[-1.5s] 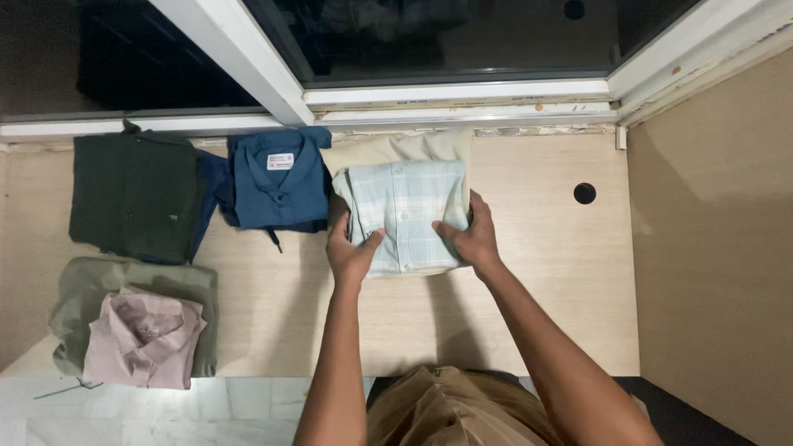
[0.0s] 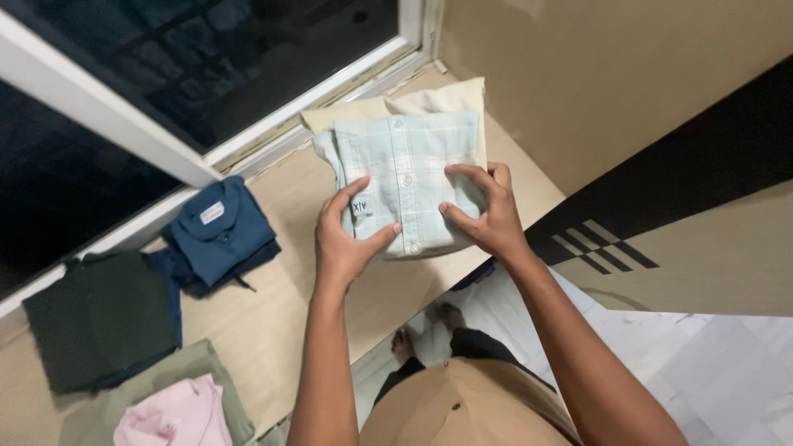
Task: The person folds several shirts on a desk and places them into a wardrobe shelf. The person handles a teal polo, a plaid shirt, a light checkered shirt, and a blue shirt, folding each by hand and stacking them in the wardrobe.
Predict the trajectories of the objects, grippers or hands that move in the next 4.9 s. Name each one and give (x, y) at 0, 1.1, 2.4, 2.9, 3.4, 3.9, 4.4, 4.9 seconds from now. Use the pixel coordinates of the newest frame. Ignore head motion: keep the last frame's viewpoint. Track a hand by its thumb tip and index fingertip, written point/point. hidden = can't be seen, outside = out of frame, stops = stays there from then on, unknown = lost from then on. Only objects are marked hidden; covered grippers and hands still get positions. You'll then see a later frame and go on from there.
light checkered shirt on folded cream garment: (406, 177) (442, 238) outside outside outside outside outside outside
left hand: (396, 231)/(366, 182) (547, 297)/(478, 284) outside outside outside outside outside outside
right hand: (444, 211)/(450, 172) (551, 247)/(530, 208) outside outside outside outside outside outside

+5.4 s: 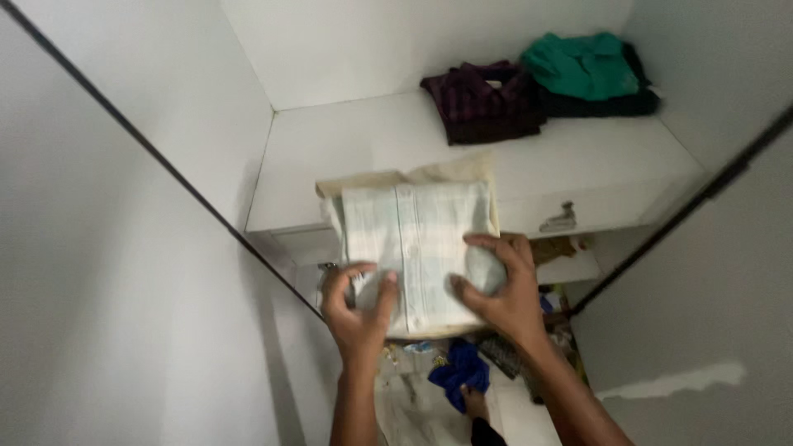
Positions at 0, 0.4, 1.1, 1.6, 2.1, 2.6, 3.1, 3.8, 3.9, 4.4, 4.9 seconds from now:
light checkered shirt on folded cream garment: (414, 251) (393, 172) (376, 167) (384, 146) (379, 136) (386, 136) stops
left hand: (389, 277)/(372, 270) (381, 171)/(356, 150) (385, 173)/(362, 148) (388, 153)/(366, 125) (387, 164)/(359, 142) (386, 201)/(364, 191) (395, 257)/(374, 247) (444, 437)/(417, 411) outside outside outside
right hand: (453, 283)/(468, 241) (417, 171)/(430, 133) (407, 174)/(398, 140) (408, 154)/(401, 120) (417, 144)/(401, 123) (408, 180)/(411, 160) (416, 246)/(419, 219) (464, 417)/(464, 365) (476, 445)/(475, 390) outside outside

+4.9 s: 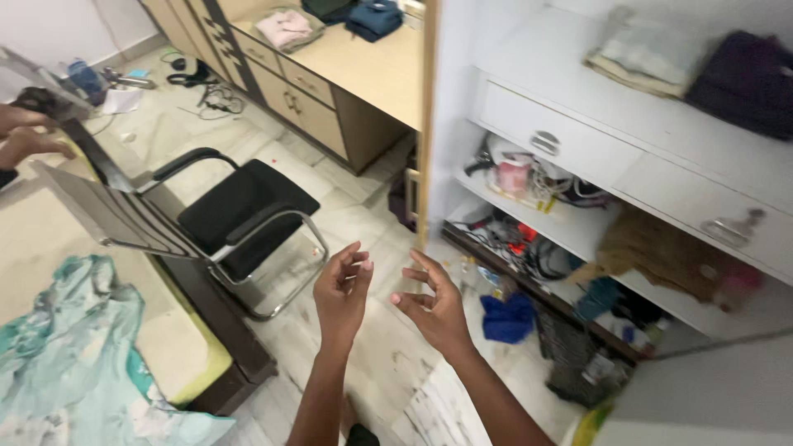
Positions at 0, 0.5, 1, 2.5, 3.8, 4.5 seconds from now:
left hand: (367, 262)/(357, 244) (240, 198)/(238, 188) (246, 137)/(244, 132) outside (370, 23)/(360, 17) (366, 21)/(369, 34)
right hand: (393, 297)/(412, 250) (268, 202)/(289, 173) (273, 123)/(292, 104) outside (374, 19)/(397, 25) (376, 20)/(389, 37)

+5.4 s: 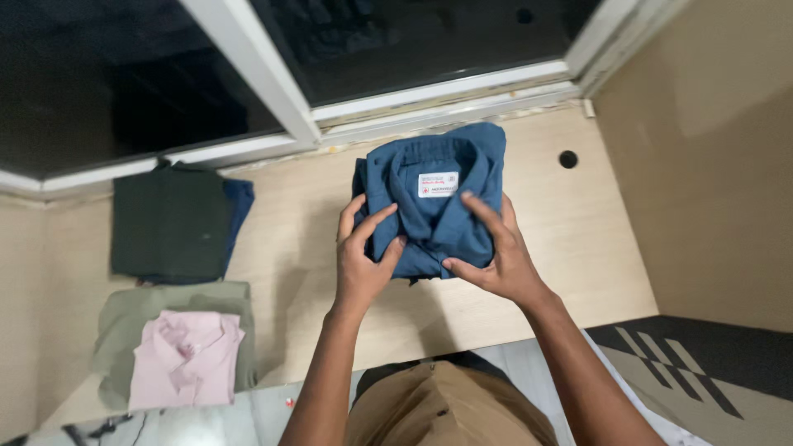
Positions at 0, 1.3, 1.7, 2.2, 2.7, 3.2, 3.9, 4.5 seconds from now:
blue shirt on folded dark garment: (431, 202) (525, 236) (631, 313) outside outside outside outside hidden
left hand: (401, 240)/(394, 209) (492, 276)/(456, 227) (575, 333)/(526, 306) outside outside outside outside outside
right hand: (445, 266)/(473, 194) (529, 283)/(557, 196) (612, 328)/(618, 222) outside/(706, 329) outside outside outside outside

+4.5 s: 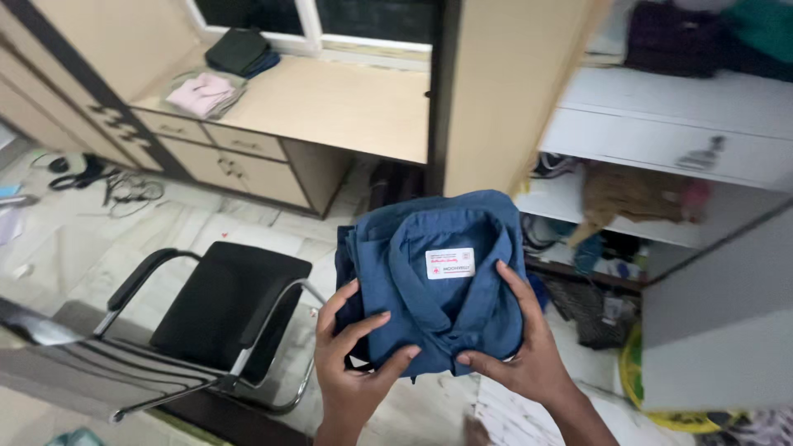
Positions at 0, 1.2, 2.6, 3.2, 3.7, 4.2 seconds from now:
blue shirt on folded dark garment: (434, 285) (780, 297) outside outside outside outside
left hand: (416, 349)/(387, 315) (729, 332)/(712, 295) (513, 5)/outside outside (462, 4)/outside (460, 14)/(444, 3)
right hand: (461, 357)/(500, 266) (768, 369)/outside (551, 0)/outside outside (466, 8)/outside (465, 27)/(471, 2)

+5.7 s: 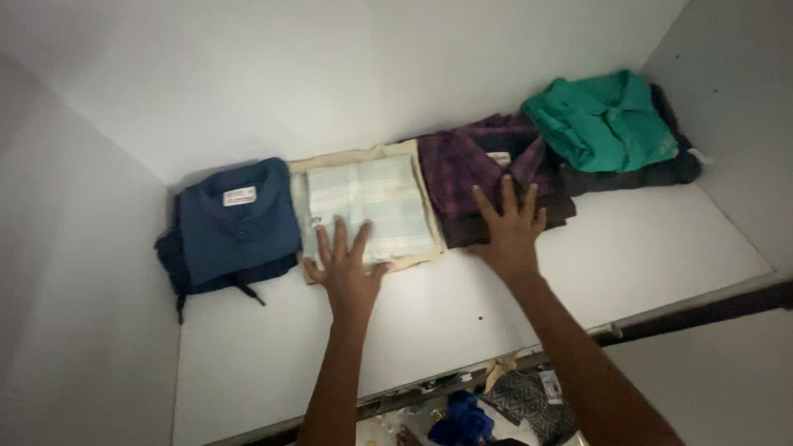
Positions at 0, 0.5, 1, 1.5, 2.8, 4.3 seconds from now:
left hand: (391, 267)/(367, 223) (416, 259)/(403, 218) (526, 246)/(519, 214) (543, 253)/(524, 229) outside outside
right hand: (465, 252)/(476, 187) (499, 247)/(510, 202) (650, 165)/(690, 173) (600, 220)/(631, 192) outside outside

